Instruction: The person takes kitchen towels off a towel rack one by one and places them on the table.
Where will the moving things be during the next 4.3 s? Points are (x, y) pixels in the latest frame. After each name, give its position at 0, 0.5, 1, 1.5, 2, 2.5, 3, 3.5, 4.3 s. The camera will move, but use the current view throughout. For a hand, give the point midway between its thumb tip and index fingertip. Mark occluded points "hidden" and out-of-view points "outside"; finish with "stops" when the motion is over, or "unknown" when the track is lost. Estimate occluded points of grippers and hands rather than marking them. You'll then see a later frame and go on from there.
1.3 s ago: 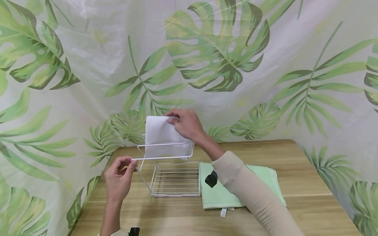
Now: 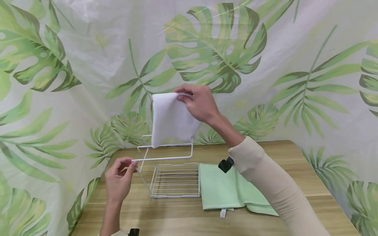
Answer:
white folded towel: (174, 120) (200, 118) (233, 120) (257, 130) (275, 148) (291, 165) (304, 179) (314, 192) (305, 198)
right hand: (170, 95) (197, 94) (229, 98) (253, 110) (265, 127) (278, 143) (290, 155) (298, 169) (290, 173)

